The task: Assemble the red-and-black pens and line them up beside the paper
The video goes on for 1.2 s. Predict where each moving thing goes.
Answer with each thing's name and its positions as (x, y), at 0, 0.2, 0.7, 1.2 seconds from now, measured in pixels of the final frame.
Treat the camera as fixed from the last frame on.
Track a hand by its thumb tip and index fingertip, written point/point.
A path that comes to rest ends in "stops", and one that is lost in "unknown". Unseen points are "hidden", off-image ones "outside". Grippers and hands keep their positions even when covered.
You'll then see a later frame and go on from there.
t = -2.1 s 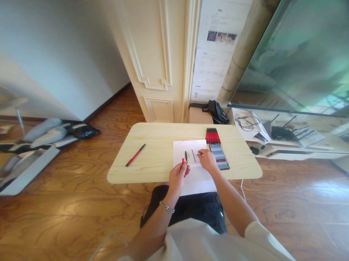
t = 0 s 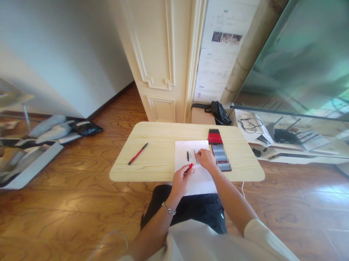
right hand: (197, 154)/(198, 155) (198, 154)/(198, 155) (202, 150)/(199, 148) (194, 160)/(193, 160)

